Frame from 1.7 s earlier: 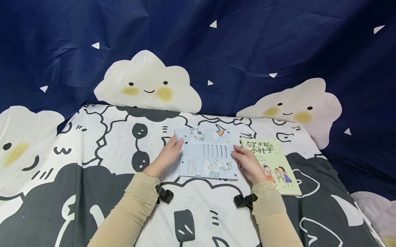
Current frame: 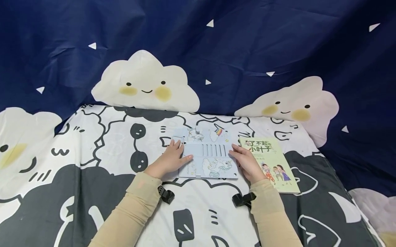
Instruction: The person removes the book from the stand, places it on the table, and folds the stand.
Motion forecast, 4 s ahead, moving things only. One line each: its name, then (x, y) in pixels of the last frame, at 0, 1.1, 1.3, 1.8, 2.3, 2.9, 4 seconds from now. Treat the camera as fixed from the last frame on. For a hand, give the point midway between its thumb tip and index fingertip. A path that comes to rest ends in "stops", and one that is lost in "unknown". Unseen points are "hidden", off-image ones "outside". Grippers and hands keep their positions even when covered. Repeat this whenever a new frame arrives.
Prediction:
left hand: (192, 150) (191, 150) (192, 150) (195, 155) (200, 155) (203, 165) (203, 144)

